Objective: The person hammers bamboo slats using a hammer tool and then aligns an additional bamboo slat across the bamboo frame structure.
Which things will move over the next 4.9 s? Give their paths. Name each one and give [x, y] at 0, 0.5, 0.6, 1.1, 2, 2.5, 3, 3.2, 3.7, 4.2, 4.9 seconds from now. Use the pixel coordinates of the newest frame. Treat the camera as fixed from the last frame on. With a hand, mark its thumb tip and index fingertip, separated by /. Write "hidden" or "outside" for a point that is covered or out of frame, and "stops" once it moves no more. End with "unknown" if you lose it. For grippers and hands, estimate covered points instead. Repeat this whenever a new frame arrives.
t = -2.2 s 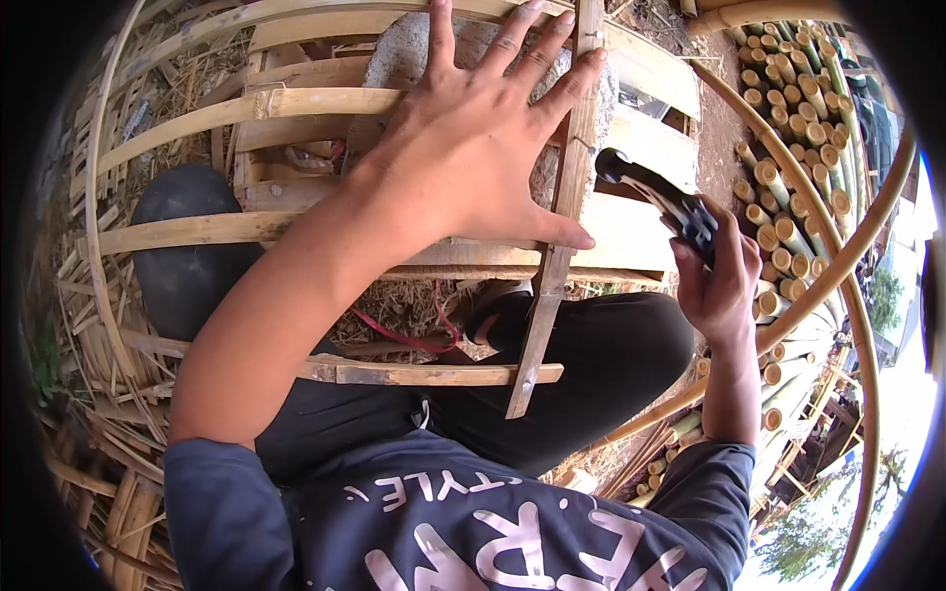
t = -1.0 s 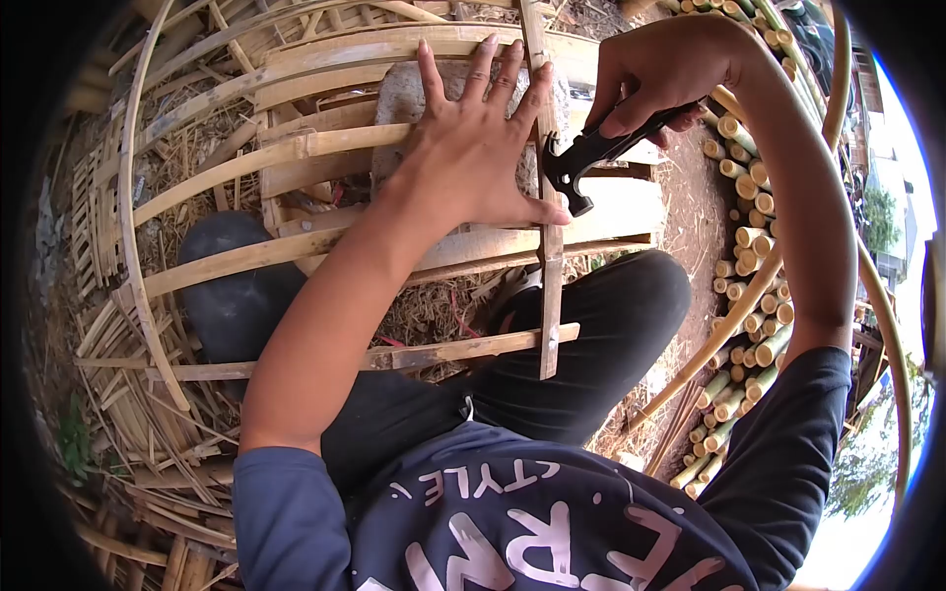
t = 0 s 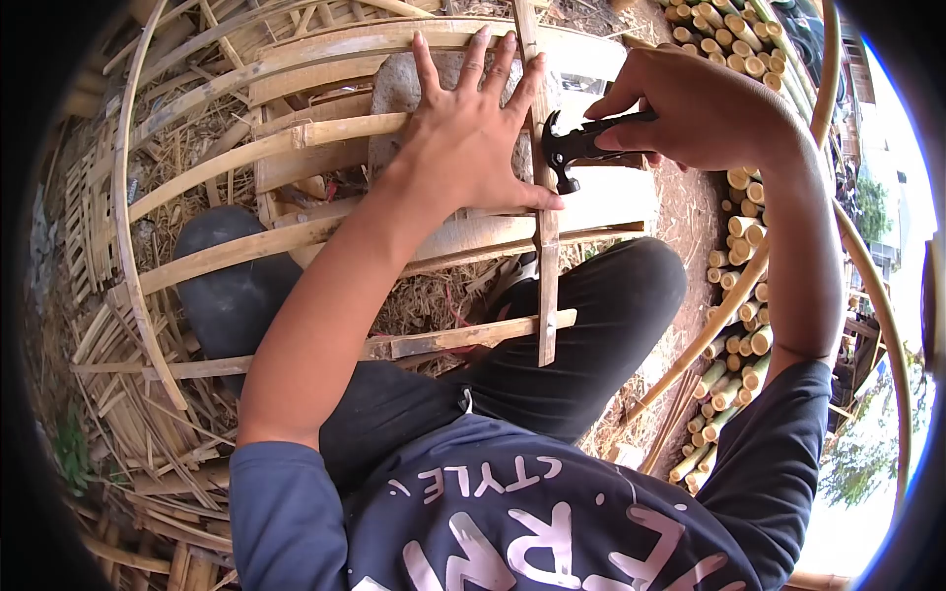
black multi-tool claw hammer: [599, 140] [600, 147] [598, 147] [597, 150] [614, 148] [601, 125] [583, 100] [583, 95] [578, 88] [573, 79] [562, 71]
right hand: [610, 139]/[608, 114] [610, 147]/[604, 108] [611, 146]/[604, 109] [609, 151]/[607, 123] [625, 122]/[654, 95] [671, 47]/[672, 73] outside/[622, 20] outside/[611, 12] outside outside outside

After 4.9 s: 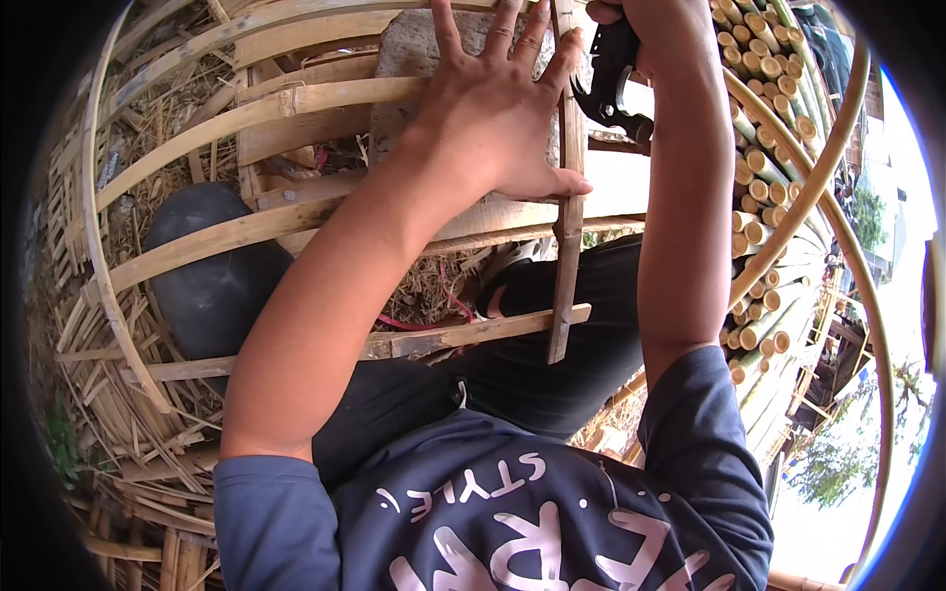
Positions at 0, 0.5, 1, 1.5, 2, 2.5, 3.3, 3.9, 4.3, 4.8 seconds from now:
black multi-tool claw hammer: [615, 52] [610, 45] [617, 57] [646, 84] [671, 159] [640, 136] [651, 142] [694, 143] [762, 153] [718, 126]
right hand: outside outside outside outside [716, 107]/[710, 124] [690, 113]/[686, 118] [690, 111]/[665, 123] [742, 154]/[715, 149] [772, 190]/[764, 165] [738, 158]/[714, 133]

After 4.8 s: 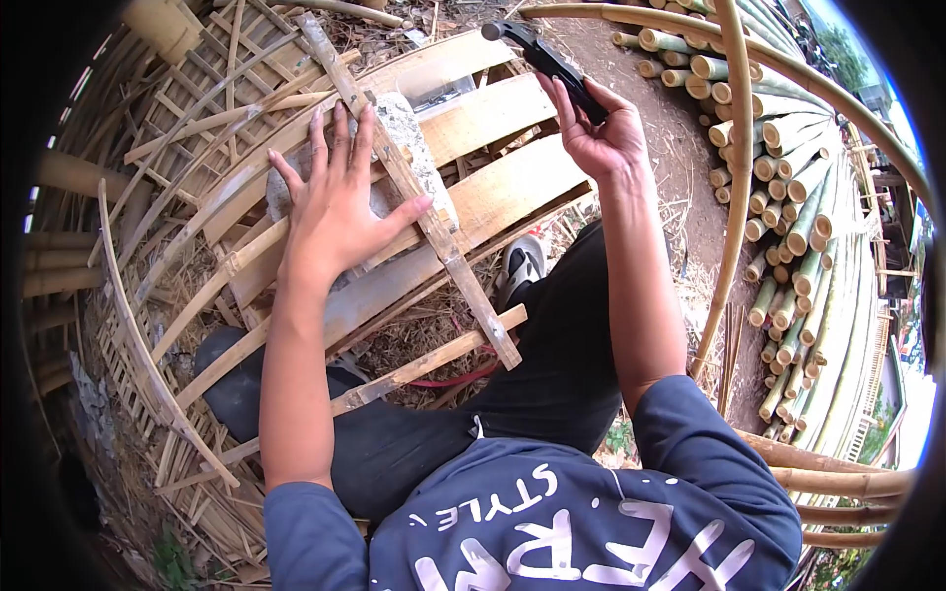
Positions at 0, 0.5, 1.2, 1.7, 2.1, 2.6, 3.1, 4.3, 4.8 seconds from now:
black multi-tool claw hammer: [553, 68] [596, 71] [555, 79] [550, 81] [525, 82] [508, 86] [516, 93] [499, 94] [506, 96]
right hand: [591, 80]/[557, 76] [607, 74]/[568, 56] [579, 57]/[531, 69] [573, 63]/[527, 78] [525, 83]/[499, 70] [510, 81]/[487, 73] [540, 70]/[489, 91] [502, 76]/[483, 89] [505, 77]/[489, 91]

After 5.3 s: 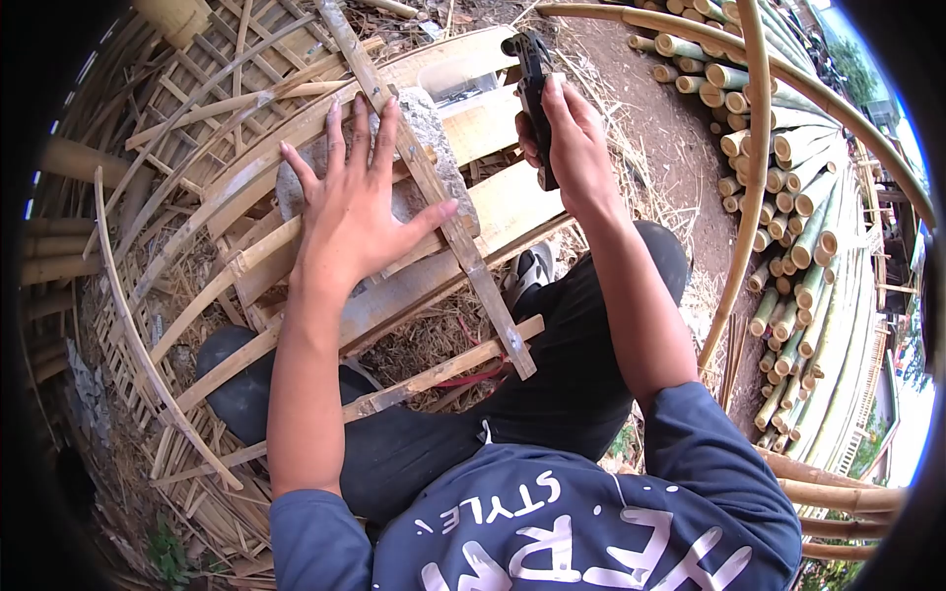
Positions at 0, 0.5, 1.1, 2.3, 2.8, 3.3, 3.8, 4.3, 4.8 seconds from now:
black multi-tool claw hammer: [538, 103] [530, 104] [530, 109] [510, 115] [501, 123] [498, 126] [489, 129] stops
right hand: [546, 79]/[526, 105] [527, 88]/[524, 111] [547, 79]/[518, 98] [481, 127]/[497, 106] [477, 128]/[484, 127] [472, 131]/[479, 130] [462, 150]/[486, 114] [461, 159]/[486, 114] [461, 163]/[482, 116]

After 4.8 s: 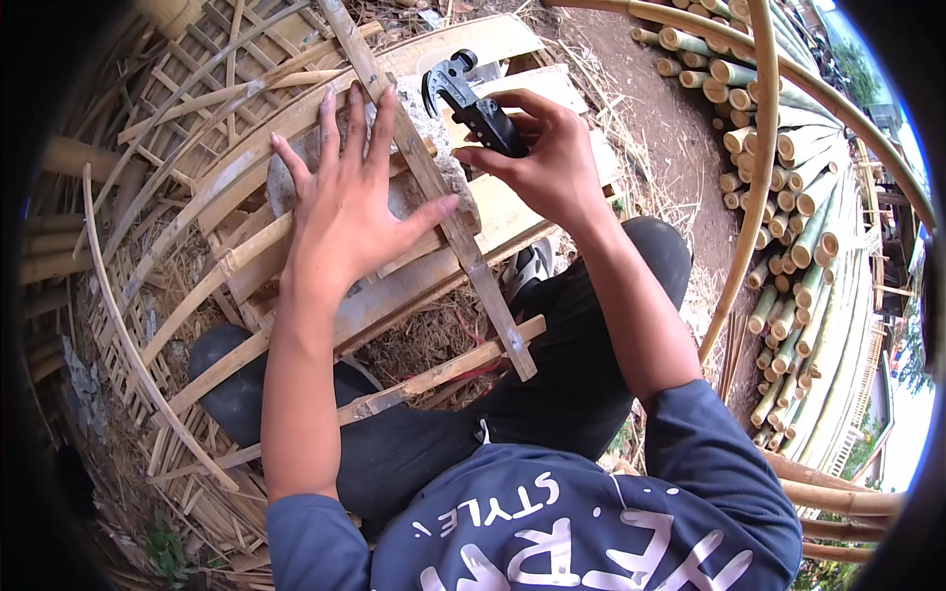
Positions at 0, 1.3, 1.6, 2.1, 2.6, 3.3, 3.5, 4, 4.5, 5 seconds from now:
black multi-tool claw hammer: [488, 121] [473, 135] [468, 130] [452, 140] [448, 140] [451, 149] [454, 147] [465, 143] stops
right hand: [463, 156]/[485, 106] [461, 168]/[473, 116] [452, 169]/[464, 113] [447, 183]/[453, 122] [441, 183]/[448, 122] [447, 187]/[455, 127] [451, 185]/[457, 124] [462, 180]/[467, 122] [488, 142]/[445, 137] [478, 146]/[439, 133]

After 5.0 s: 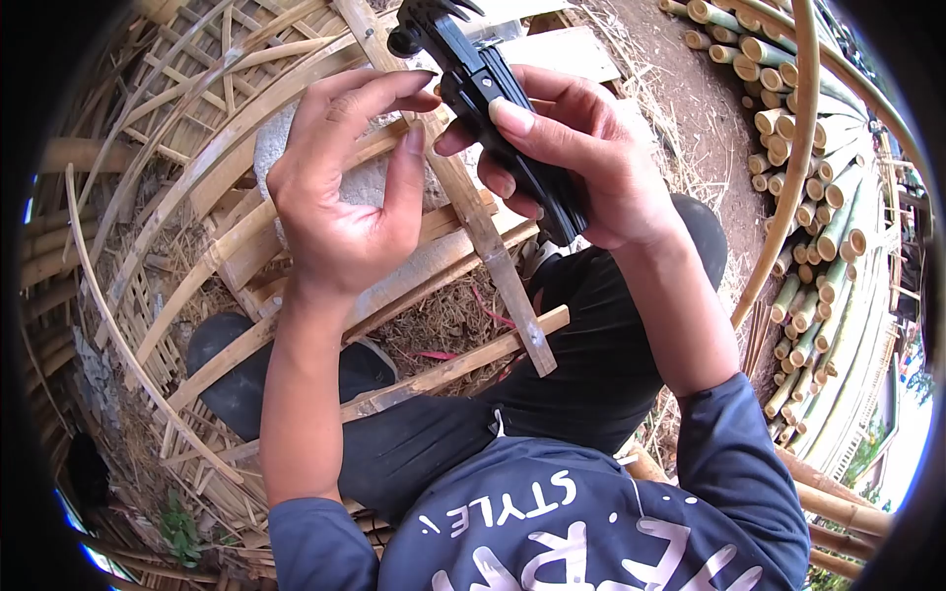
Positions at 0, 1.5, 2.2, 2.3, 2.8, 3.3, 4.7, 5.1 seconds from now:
black multi-tool claw hammer: [491, 106] [446, 137] [431, 135] [429, 129] [421, 121] [442, 104] [553, 107] [509, 107]
left hand: [412, 127]/[432, 76] [419, 154]/[439, 86] [431, 175]/[451, 92] [428, 171]/[449, 100] [419, 158]/[446, 93] [377, 103]/[449, 58] [472, 200]/[387, 38] [468, 192]/[383, 44]
right hand: [500, 108]/[449, 92] [447, 179]/[396, 136] [408, 256]/[407, 100] [407, 264]/[413, 106] [401, 265]/[430, 70] [415, 168]/[421, 94] [527, 90]/[530, 108] [492, 131]/[511, 110]

